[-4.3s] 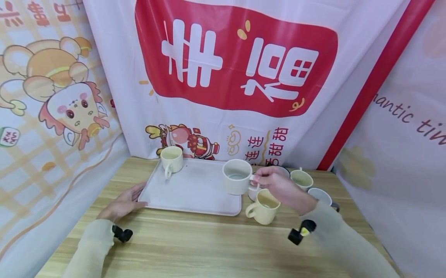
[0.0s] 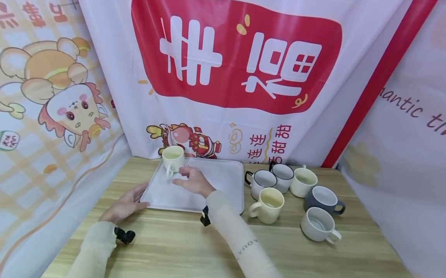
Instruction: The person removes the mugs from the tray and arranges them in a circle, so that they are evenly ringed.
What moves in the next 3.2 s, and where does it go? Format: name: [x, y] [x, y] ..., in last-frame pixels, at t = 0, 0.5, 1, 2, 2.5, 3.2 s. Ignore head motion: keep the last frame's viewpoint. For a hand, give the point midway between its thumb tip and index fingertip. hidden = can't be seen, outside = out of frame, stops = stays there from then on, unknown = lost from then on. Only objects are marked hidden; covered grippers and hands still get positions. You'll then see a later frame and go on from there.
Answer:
pale yellow mug: [174, 159] [173, 159] [170, 172] [218, 190] [279, 205] [295, 221]
right hand: [171, 174] [162, 174] [170, 181] [231, 205] [290, 233] [301, 244]

